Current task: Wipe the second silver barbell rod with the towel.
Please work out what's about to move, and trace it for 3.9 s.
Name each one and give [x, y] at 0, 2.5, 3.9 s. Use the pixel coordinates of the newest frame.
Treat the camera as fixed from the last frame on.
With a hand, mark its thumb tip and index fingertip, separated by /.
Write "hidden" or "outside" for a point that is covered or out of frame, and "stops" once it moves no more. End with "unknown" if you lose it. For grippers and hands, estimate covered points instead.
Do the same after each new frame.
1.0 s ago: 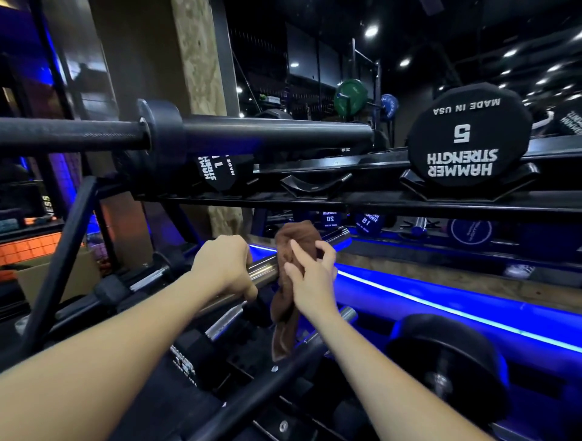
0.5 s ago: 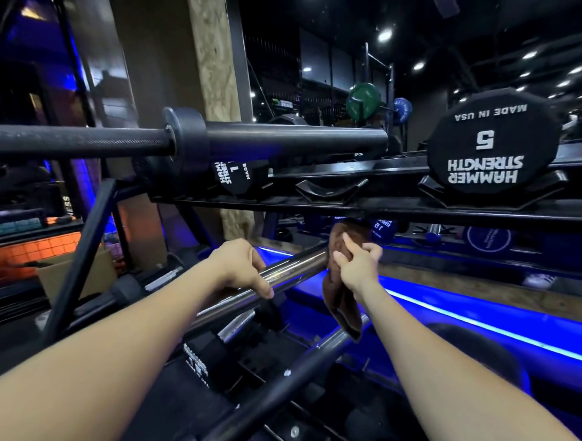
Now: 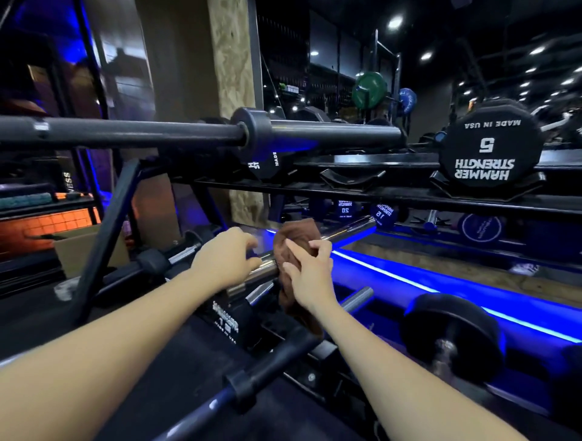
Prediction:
brown towel: [293, 266] [364, 251] [259, 292]
left hand: [260, 256]/[257, 244] [303, 259]/[299, 240] [242, 298]/[221, 275]
right hand: [287, 262]/[286, 240] [370, 234]/[371, 216] [252, 294]/[257, 251]

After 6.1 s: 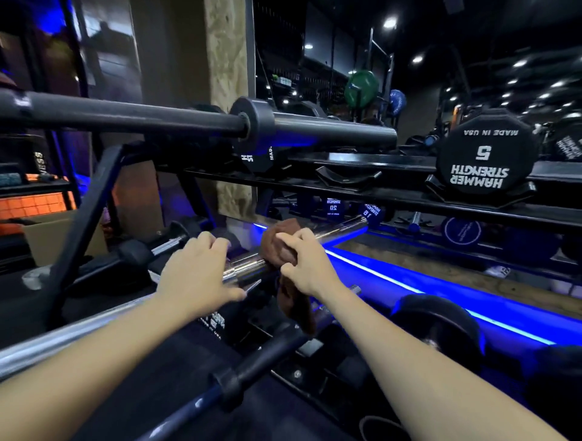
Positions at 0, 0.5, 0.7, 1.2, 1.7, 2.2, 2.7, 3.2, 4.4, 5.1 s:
brown towel: [285, 268] [261, 301] [277, 332] [300, 315] [307, 271] [291, 251] [276, 249] [344, 225] [250, 273] [242, 277]
left hand: [251, 290]/[232, 243] [232, 301]/[214, 268] [234, 299]/[215, 262] [278, 280]/[277, 268] [296, 232]/[283, 240] [255, 239]/[262, 234] [247, 258]/[244, 243] [293, 255]/[295, 235] [239, 298]/[223, 255] [239, 291]/[221, 269]
right hand: [287, 266]/[276, 236] [256, 293]/[243, 257] [274, 319]/[258, 285] [308, 291]/[295, 267] [312, 257]/[301, 250] [289, 240]/[302, 207] [280, 264]/[282, 228] [346, 238]/[352, 214] [247, 306]/[252, 257] [240, 289]/[243, 238]

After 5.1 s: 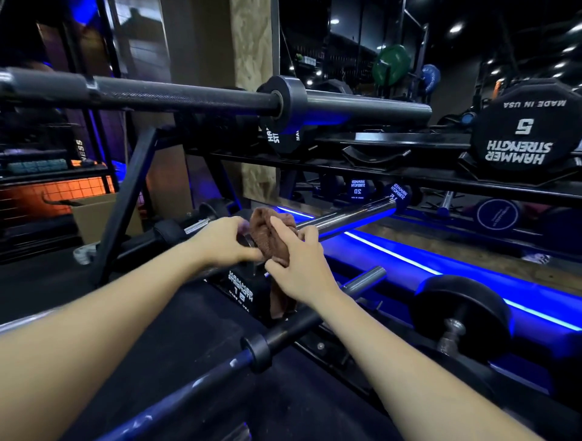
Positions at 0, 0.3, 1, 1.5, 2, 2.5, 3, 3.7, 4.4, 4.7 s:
brown towel: [272, 250] [273, 262] [284, 254] [286, 289] [288, 299] [303, 284] [323, 307] [273, 261] [255, 285] [267, 293]
left hand: [269, 263]/[253, 243] [263, 269]/[246, 230] [262, 266]/[244, 225] [262, 267]/[242, 229] [265, 268]/[243, 228] [264, 269]/[243, 227] [263, 270]/[243, 226] [261, 274]/[242, 225] [255, 235]/[229, 251] [262, 236]/[234, 247]
right hand: [270, 261]/[273, 213] [274, 275]/[270, 234] [286, 265]/[293, 224] [287, 295]/[281, 264] [293, 290]/[300, 263] [307, 267]/[310, 253] [321, 266]/[323, 237] [275, 255]/[268, 236] [266, 262]/[275, 261] [268, 247]/[276, 243]

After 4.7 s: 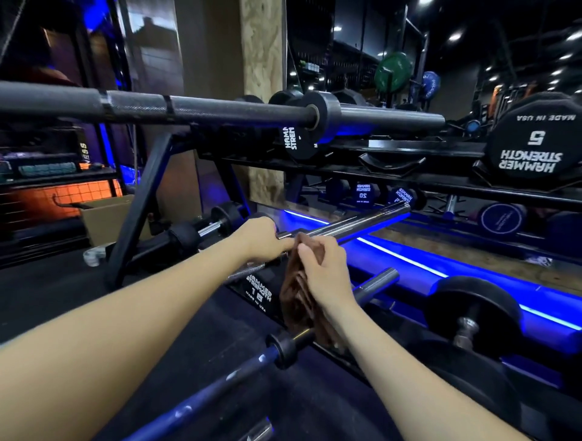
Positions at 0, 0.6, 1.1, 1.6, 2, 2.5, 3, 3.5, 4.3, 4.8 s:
brown towel: [300, 291] [296, 294] [313, 301] [309, 239] [293, 284] [294, 316] [354, 314] [345, 323] [369, 316] [384, 284]
left hand: [294, 238]/[269, 249] [301, 236]/[274, 235] [303, 245]/[278, 245] [300, 253]/[276, 236] [296, 248]/[270, 247] [302, 243]/[269, 255] [346, 290]/[339, 274] [323, 271]/[325, 271] [344, 279]/[354, 261] [373, 250]/[378, 248]
right hand: [301, 248]/[307, 245] [299, 268]/[304, 255] [313, 262]/[331, 255] [309, 242]/[308, 217] [303, 254]/[298, 237] [292, 295]/[301, 283] [365, 257]/[361, 260] [369, 306]/[379, 297] [385, 283]/[378, 271] [382, 250]/[373, 251]

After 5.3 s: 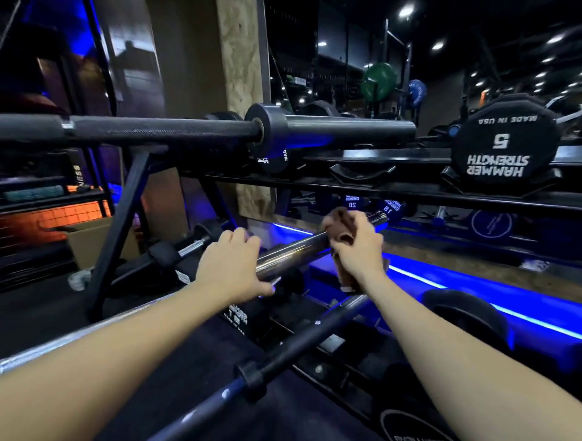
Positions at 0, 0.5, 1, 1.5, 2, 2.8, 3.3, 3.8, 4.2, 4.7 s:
brown towel: [339, 241] [277, 256] [273, 314] [283, 282] [303, 234] [273, 314] [296, 311] [298, 303] [293, 323] [272, 305]
left hand: [278, 287]/[259, 243] [246, 302]/[228, 268] [254, 300]/[230, 270] [250, 299]/[227, 256] [253, 299]/[228, 260] [254, 294]/[228, 266] [254, 307]/[227, 257] [251, 299]/[228, 254] stops
right hand: [333, 239]/[339, 217] [277, 261]/[266, 228] [283, 325]/[265, 299] [284, 274]/[294, 247] [305, 234]/[301, 222] [291, 320]/[268, 299] [313, 287]/[304, 275] [316, 284]/[298, 260] [307, 306]/[282, 287] [288, 306]/[263, 293]

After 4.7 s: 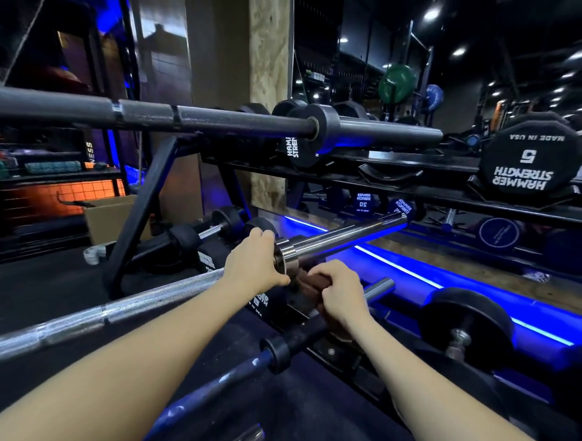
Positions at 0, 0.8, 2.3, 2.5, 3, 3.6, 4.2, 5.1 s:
brown towel: [310, 286] [300, 281] [254, 271] [240, 318] [268, 302] [308, 344] [301, 344] [354, 292]
left hand: [291, 279]/[273, 238] [260, 277]/[244, 234] [197, 287]/[182, 286] [197, 287]/[184, 282] [195, 283]/[199, 271] [253, 334]/[255, 306] [278, 349]/[269, 331] [336, 332]/[327, 309]
right hand: [323, 288]/[303, 274] [317, 252]/[306, 235] [260, 275]/[244, 238] [252, 299]/[221, 280] [287, 294]/[258, 270] [317, 320]/[307, 301] [293, 315]/[292, 303] [356, 294]/[350, 286]

